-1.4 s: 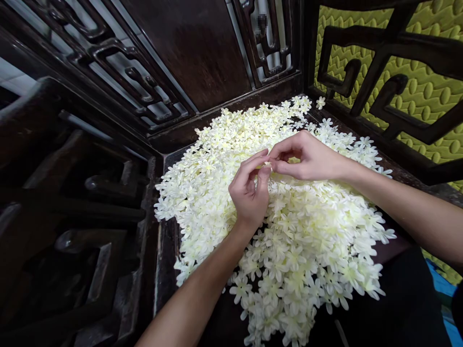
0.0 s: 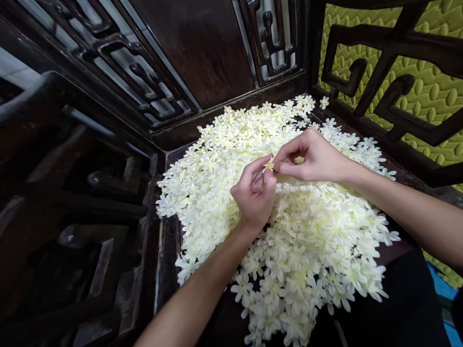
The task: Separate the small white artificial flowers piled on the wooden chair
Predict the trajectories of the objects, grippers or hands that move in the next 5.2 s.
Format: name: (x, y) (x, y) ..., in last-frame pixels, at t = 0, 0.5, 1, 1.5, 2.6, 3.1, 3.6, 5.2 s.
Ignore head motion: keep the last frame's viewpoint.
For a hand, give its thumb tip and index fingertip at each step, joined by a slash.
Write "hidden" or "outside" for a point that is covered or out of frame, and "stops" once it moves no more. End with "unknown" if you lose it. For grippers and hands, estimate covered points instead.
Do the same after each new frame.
small white artificial flower cluster: (270, 166) (270, 164) (268, 154) (274, 164) (271, 157) (271, 158) (270, 159) (269, 153)
left hand: (270, 172)/(269, 158) (268, 169)/(263, 161) (269, 164)/(258, 158) (269, 162)/(268, 154) (269, 161)/(265, 154) (270, 161)/(267, 162) (270, 161)/(264, 165) (265, 162)/(265, 166)
right hand: (279, 170)/(277, 176) (279, 164)/(277, 168) (280, 149)/(282, 150) (280, 169)/(276, 168) (277, 166)/(275, 167) (276, 167)/(277, 168) (275, 165)/(276, 167) (281, 151)/(278, 154)

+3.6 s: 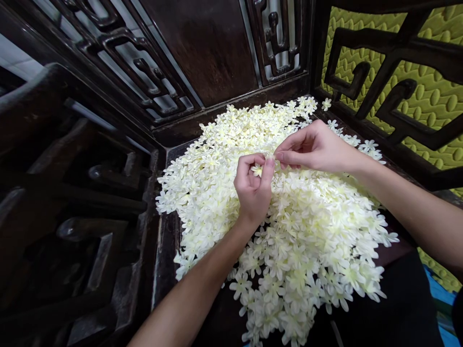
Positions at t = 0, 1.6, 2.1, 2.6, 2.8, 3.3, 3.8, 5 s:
right hand: (277, 164)/(278, 167) (283, 150)/(279, 154) (271, 167)/(273, 167) (282, 135)/(286, 143) (274, 166)/(276, 166) (275, 166)/(273, 167) (275, 165)/(275, 168) (276, 167)/(277, 170)

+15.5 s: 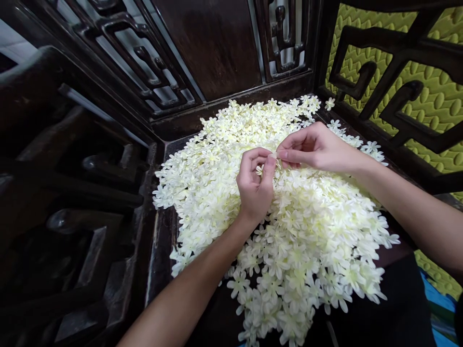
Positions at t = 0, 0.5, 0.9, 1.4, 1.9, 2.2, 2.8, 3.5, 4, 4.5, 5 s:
left hand: (274, 158)/(270, 155) (273, 157)/(273, 159) (271, 158)/(272, 163) (271, 157)/(272, 164) (272, 157)/(272, 163) (272, 158)/(272, 163) (271, 157)/(273, 164) (272, 158)/(271, 157) stops

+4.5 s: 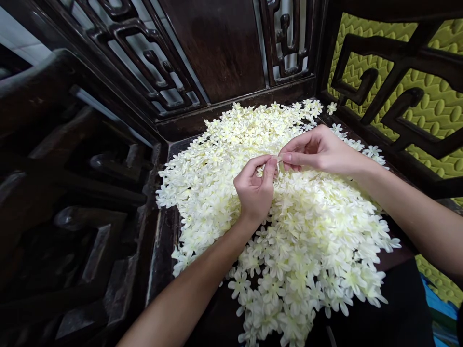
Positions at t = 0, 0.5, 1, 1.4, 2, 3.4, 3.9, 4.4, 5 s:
small white artificial flower cluster: (280, 161) (279, 161) (278, 162) (279, 162) (279, 161) (280, 161) (277, 162) (270, 160) (272, 159)
left hand: (276, 161)/(275, 159) (276, 161)/(275, 159) (275, 160)/(275, 161) (276, 161)/(275, 162) (276, 161)/(276, 163) (277, 161)/(276, 160) (272, 160)/(273, 160) (270, 164)/(264, 150) (278, 164)/(269, 152)
right hand: (283, 165)/(278, 166) (283, 163)/(278, 166) (283, 169)/(278, 165) (282, 168)/(277, 165) (283, 167)/(279, 167) (283, 165)/(280, 166) (282, 174)/(272, 157) (287, 167)/(282, 159) (282, 167)/(281, 164)

